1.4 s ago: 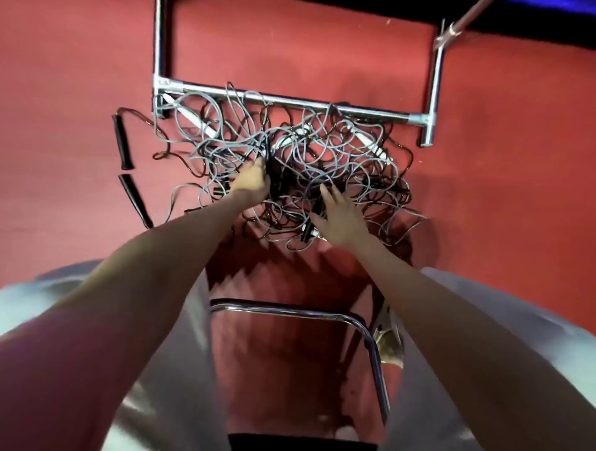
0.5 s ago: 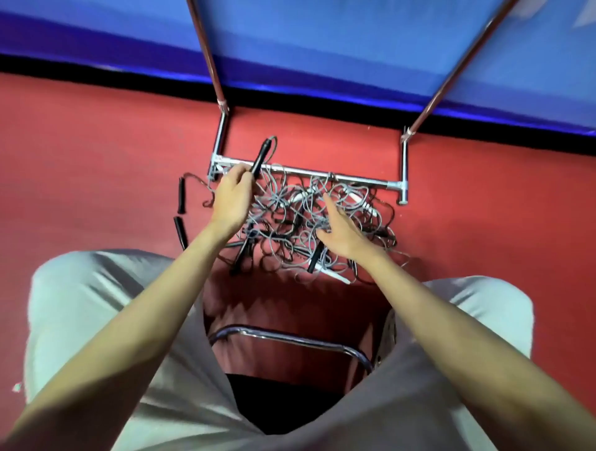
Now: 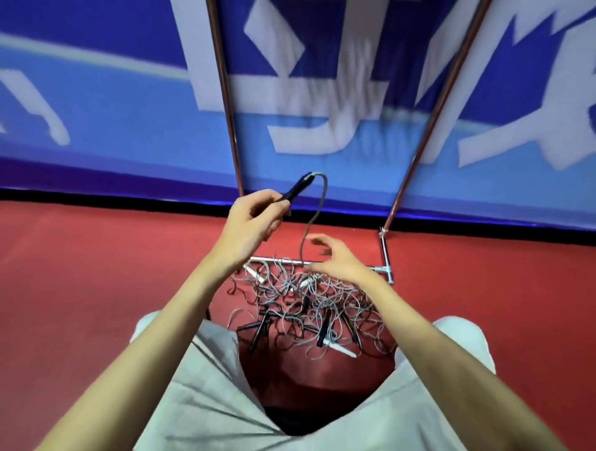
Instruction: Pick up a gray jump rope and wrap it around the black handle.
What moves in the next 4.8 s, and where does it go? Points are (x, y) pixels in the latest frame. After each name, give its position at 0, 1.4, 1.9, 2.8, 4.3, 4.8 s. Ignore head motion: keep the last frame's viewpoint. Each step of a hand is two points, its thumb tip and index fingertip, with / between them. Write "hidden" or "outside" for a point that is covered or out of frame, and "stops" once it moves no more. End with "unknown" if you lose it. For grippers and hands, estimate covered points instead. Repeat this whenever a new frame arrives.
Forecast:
gray jump rope with black handles: (292, 192) (265, 168) (238, 106) (240, 210) (278, 235) (281, 250)
left hand: (286, 202)/(285, 218) (301, 182)/(274, 178) (286, 92)/(247, 94) (256, 216)/(256, 210) (295, 245)/(287, 241) (278, 255)/(267, 255)
right hand: (303, 268)/(303, 239) (388, 157)/(361, 166) (336, 261)/(330, 268) (343, 204)/(336, 217) (322, 220)/(313, 220) (329, 208)/(322, 205)

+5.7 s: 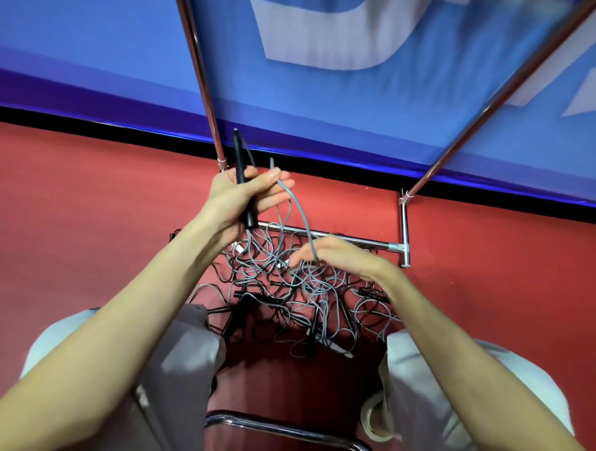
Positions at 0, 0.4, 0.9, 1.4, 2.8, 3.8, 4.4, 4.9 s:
gray jump rope with black handles: (244, 181) (242, 194) (279, 205) (224, 177) (231, 177) (282, 233) (298, 233) (305, 232)
left hand: (279, 175)/(255, 176) (256, 177)/(252, 191) (303, 228)/(290, 213) (257, 175)/(239, 174) (255, 156)/(254, 172) (299, 241)/(289, 232) (320, 239)/(310, 237) (315, 231)/(322, 227)
right hand: (306, 260)/(292, 268) (320, 232)/(311, 228) (373, 183)/(361, 180) (326, 225)/(318, 236) (316, 222)/(317, 222) (384, 173)/(377, 172) (341, 192)/(344, 224) (346, 184)/(331, 203)

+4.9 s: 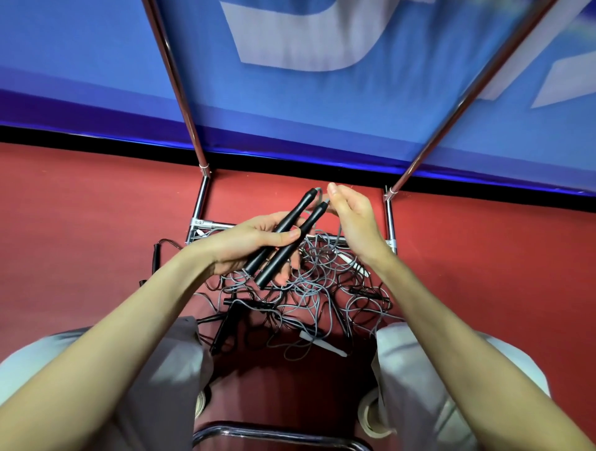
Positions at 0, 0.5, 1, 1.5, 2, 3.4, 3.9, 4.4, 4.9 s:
gray jump rope with black handles: (289, 234) (292, 227) (296, 219) (280, 159) (224, 170) (313, 295) (314, 228) (260, 200) (300, 232)
left hand: (299, 233)/(305, 228) (297, 228)/(302, 236) (304, 226)/(302, 248) (283, 168)/(280, 196) (262, 174)/(230, 184) unknown
right hand: (327, 184)/(313, 204) (338, 177)/(334, 204) (344, 175)/(346, 200) (347, 171)/(334, 189) (283, 227)/(273, 218) (301, 276)/(309, 275) (313, 221)/(317, 241) (295, 232)/(293, 239) (314, 200)/(305, 250)

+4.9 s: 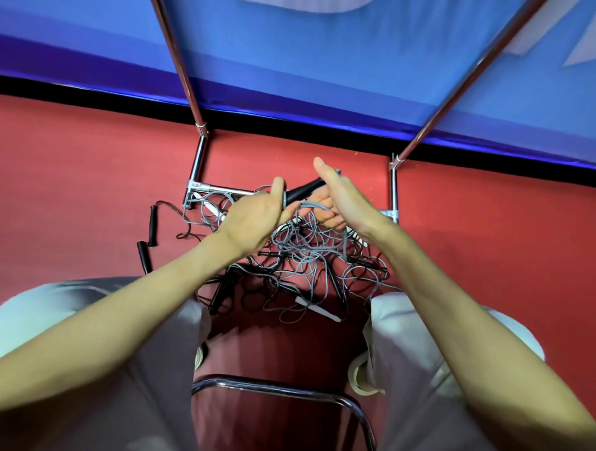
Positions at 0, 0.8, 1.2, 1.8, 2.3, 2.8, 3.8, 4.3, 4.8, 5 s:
gray jump rope with black handles: (296, 194) (309, 196) (308, 189) (296, 161) (290, 173) (301, 180) (285, 170) (297, 183) (294, 166) (296, 165)
left hand: (300, 202)/(279, 193) (266, 215)/(295, 176) (298, 209)/(289, 179) (299, 184)/(290, 197) (260, 192)/(257, 190) (285, 198)/(275, 184) (276, 154)/(286, 175) (289, 217)/(296, 185) (294, 170)/(285, 175) (295, 161)/(287, 172)
right hand: (311, 160)/(300, 214) (311, 169)/(306, 214) (312, 171)/(313, 191) (316, 146)/(289, 179) (307, 161)/(295, 197) (309, 163)/(301, 198) (299, 163)/(302, 199) (310, 166)/(315, 195) (306, 148)/(304, 195) (311, 147)/(305, 195)

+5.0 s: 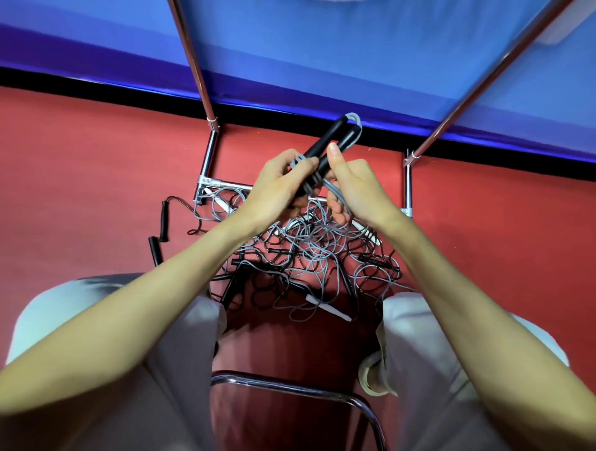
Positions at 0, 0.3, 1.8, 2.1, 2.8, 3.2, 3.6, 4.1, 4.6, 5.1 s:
gray jump rope with black handles: (314, 163) (313, 174) (310, 230) (300, 214) (329, 235) (274, 172) (284, 182) (307, 188) (318, 202) (312, 187)
left hand: (312, 158)/(305, 171) (301, 177)/(301, 179) (315, 236)/(296, 224) (298, 223)/(280, 213) (327, 231)/(321, 245) (260, 158)/(272, 181) (272, 162)/(274, 179) (301, 195)/(306, 180) (291, 231)/(298, 174) (319, 216)/(306, 213)
right hand: (330, 145)/(323, 195) (322, 156)/(317, 203) (319, 223)/(324, 236) (334, 241)/(359, 240) (350, 188)/(351, 200) (319, 198)/(331, 202) (325, 194)/(329, 207) (329, 208)/(327, 221) (325, 176)/(325, 219) (326, 179)/(342, 204)

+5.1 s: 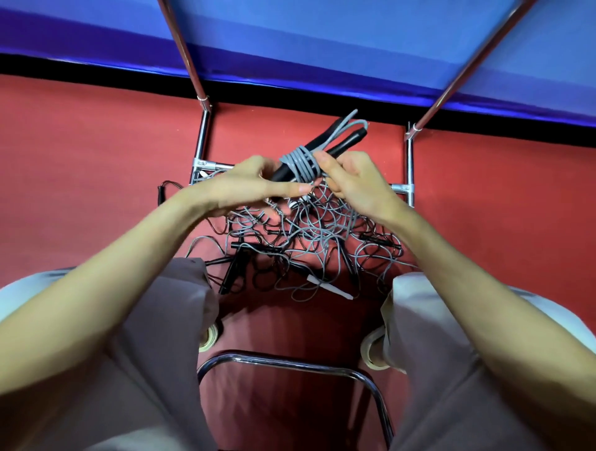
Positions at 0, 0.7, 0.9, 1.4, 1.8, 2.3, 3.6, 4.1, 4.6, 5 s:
gray jump rope with black handles: (305, 163) (308, 165) (315, 158) (287, 122) (284, 132) (314, 158) (325, 160) (318, 153) (294, 135) (270, 134)
left hand: (313, 193)/(301, 191) (271, 194)/(272, 183) (317, 184)/(285, 174) (289, 132)/(288, 145) (285, 145)/(271, 132) (297, 164)/(305, 136) (315, 179)/(313, 143) (313, 138)/(313, 149) (303, 130)/(305, 132) (282, 130)/(264, 115)
right hand: (320, 154)/(337, 180) (310, 139)/(317, 163) (319, 136)/(320, 158) (334, 113)/(307, 161) (317, 155)/(307, 164) (327, 132)/(309, 183) (329, 137)/(333, 160) (329, 122)/(321, 175) (336, 113)/(304, 149) (315, 166)/(316, 177)

